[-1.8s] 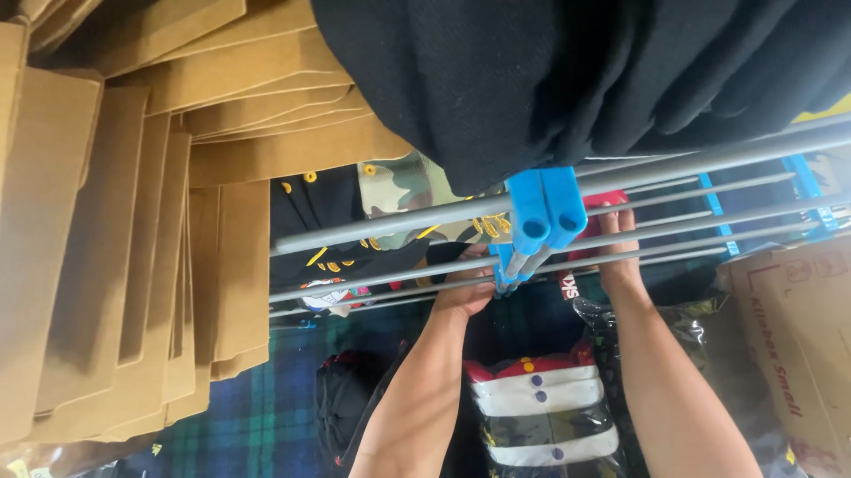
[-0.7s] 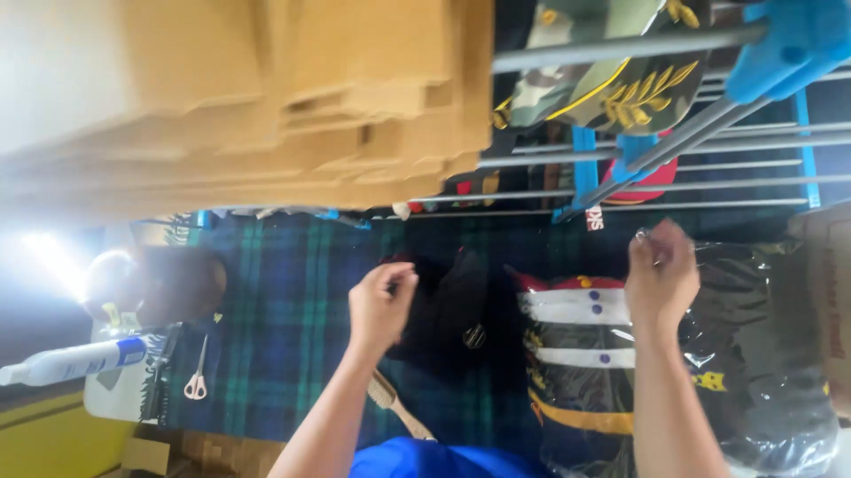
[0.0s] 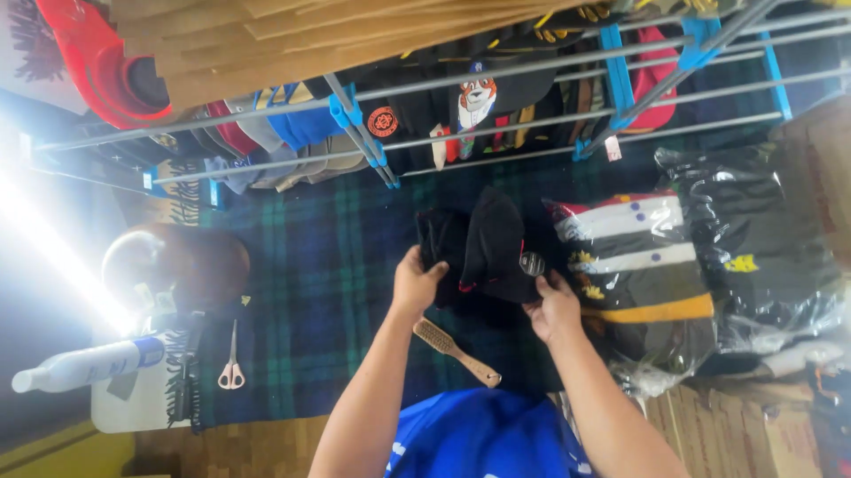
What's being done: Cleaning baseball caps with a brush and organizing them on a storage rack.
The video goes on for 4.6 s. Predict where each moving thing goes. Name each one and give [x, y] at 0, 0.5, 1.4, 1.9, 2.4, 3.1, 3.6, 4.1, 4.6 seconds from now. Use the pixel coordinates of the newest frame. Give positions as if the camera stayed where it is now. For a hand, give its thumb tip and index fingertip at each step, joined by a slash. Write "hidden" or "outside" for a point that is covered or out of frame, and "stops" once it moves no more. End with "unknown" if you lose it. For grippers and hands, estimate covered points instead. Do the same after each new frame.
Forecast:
small stack of black caps with red embroidery: [479, 250] [466, 259] [517, 288] [707, 192] [744, 138] [723, 130] [701, 114] [688, 94] [651, 88]
left hand: [447, 263]/[436, 246] [446, 268]/[441, 259] [476, 300]/[477, 271] [630, 280]/[609, 241] [617, 278]/[593, 254] [591, 316]/[568, 299] [550, 320]/[533, 309] [555, 321]/[538, 313] [546, 321]/[528, 315]
right hand: [538, 271]/[550, 265] [508, 289]/[537, 267] [559, 319]/[574, 299] [747, 223]/[769, 214] [795, 152]/[806, 143] [801, 111]/[803, 106] [774, 102]/[791, 108] [731, 119]/[729, 110] [715, 101]/[720, 112]

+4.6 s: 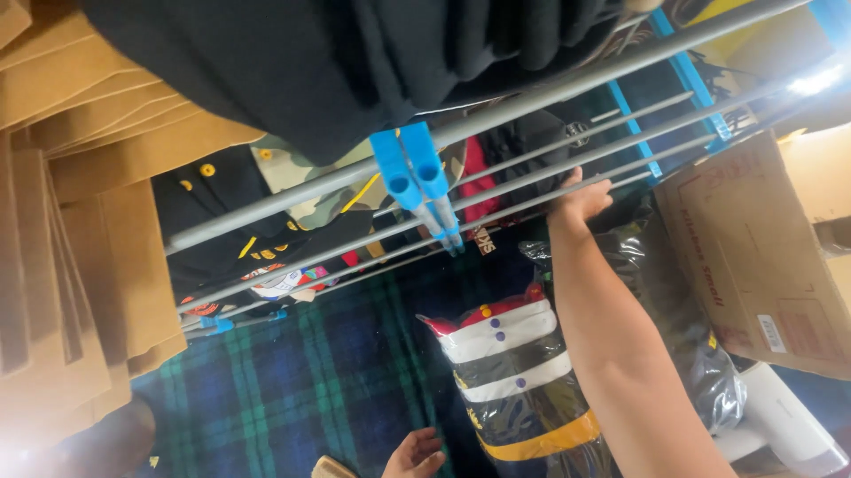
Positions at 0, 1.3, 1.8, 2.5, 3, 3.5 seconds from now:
small stack of black caps with red embroidery: [529, 157] [539, 159] [551, 173] stops
left hand: [444, 448]/[436, 433] [429, 459]/[421, 439] [402, 463]/[389, 431] outside/[314, 438] unknown
right hand: [583, 171]/[595, 178] [488, 200]/[531, 149] [496, 252]/[520, 215] outside/[412, 465] unknown

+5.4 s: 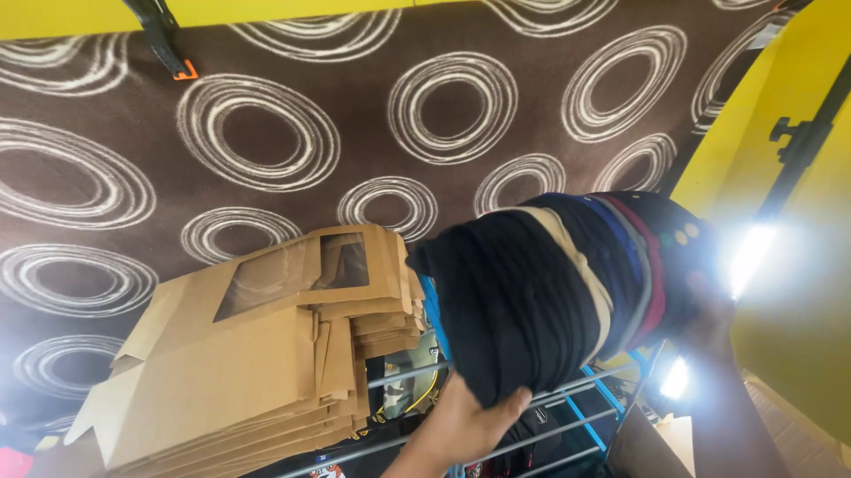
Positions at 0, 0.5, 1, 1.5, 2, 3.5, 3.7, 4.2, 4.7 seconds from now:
long stack of multicolored caps: [565, 285] outside outside outside outside outside stops
black cap with yellow brim and cougar logo: [685, 252] [663, 454] outside outside outside outside outside outside outside
right hand: [677, 281]/[664, 246] outside/[680, 407] outside outside outside outside outside outside outside

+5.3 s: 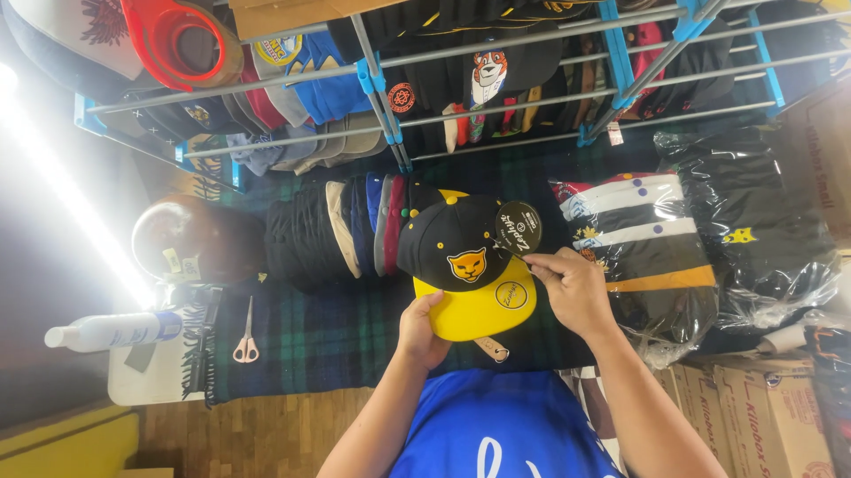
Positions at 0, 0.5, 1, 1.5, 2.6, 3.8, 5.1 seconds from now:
black cap with yellow brim and cougar logo: [467, 264] [483, 272] [499, 287] stops
left hand: [444, 286]/[447, 284] [461, 290]/[457, 290] [499, 308]/[481, 305] [504, 275]/[480, 272] [488, 293]/[482, 277] [488, 289]/[475, 266] [230, 307]/[232, 305]
right hand: [537, 264]/[525, 263] [550, 274]/[529, 276] [541, 289]/[546, 263] [522, 303]/[504, 285] [524, 286]/[521, 285] [561, 275]/[555, 283] [488, 314]/[484, 306]

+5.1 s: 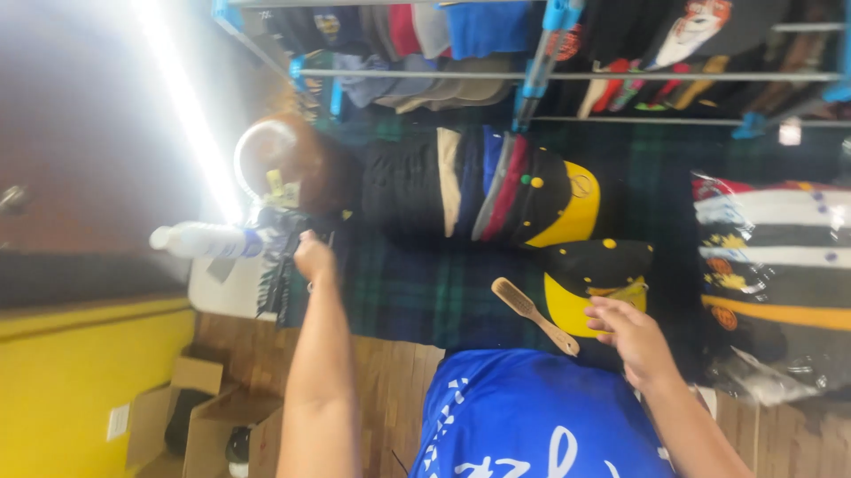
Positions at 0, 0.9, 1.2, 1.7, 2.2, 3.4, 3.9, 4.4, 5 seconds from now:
black cap with yellow brim and cougar logo: [596, 283] [596, 283] [596, 283] [619, 261] [672, 208] [757, 225] [752, 233] [744, 226] [719, 234]
wooden brush: [533, 315] [567, 313] [673, 297] [684, 292] [803, 277] [684, 296] [757, 283] [703, 330] [678, 312]
left hand: [312, 238]/[313, 237] [364, 255]/[363, 251] [546, 322]/[536, 307] [617, 299]/[598, 276] [632, 237]/[656, 203] [677, 317]/[711, 247] [670, 303]/[717, 243] [669, 289]/[716, 233] [655, 290]/[686, 241]
right hand: [601, 310]/[593, 300] [583, 336]/[585, 327] [649, 317]/[653, 315] [659, 309]/[663, 308] [810, 300]/[820, 285] [718, 323]/[750, 288] [770, 314]/[789, 277] [746, 338]/[755, 319] [712, 334]/[729, 305]

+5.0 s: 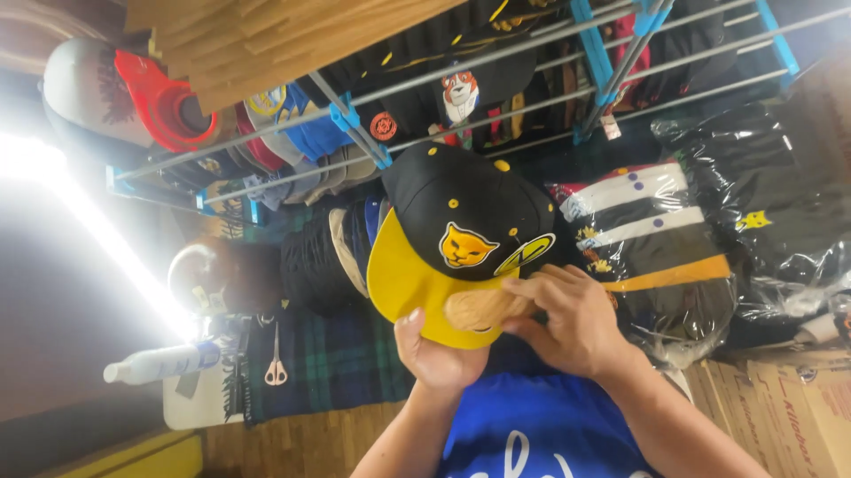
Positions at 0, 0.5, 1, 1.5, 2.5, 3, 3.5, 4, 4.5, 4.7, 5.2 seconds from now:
black cap with yellow brim and cougar logo: [455, 242] [461, 241] [439, 242] [448, 254] [464, 247] [466, 245] [473, 243] [461, 237] [460, 237] [453, 236] [446, 233]
wooden brush: [499, 305] [520, 302] [573, 272] [574, 283] [532, 312] [536, 306] [547, 278] [500, 326] [504, 329] [526, 274] [519, 277]
left hand: [408, 299]/[420, 256] [427, 302]/[435, 264] [422, 302]/[424, 261] [399, 295]/[418, 256] [417, 286]/[446, 255] [429, 288]/[448, 252] [439, 297]/[464, 270] [416, 307]/[472, 258] [413, 306]/[477, 256] [415, 303]/[478, 259] [422, 285]/[464, 252]
right hand: [507, 316]/[514, 289] [527, 312]/[538, 276] [585, 284]/[593, 268] [582, 287]/[583, 271] [537, 326]/[547, 327] [553, 314]/[559, 312] [549, 297]/[554, 273] [515, 331]/[521, 326] [519, 333]/[522, 320] [530, 305]/[536, 308] [533, 295]/[546, 289]

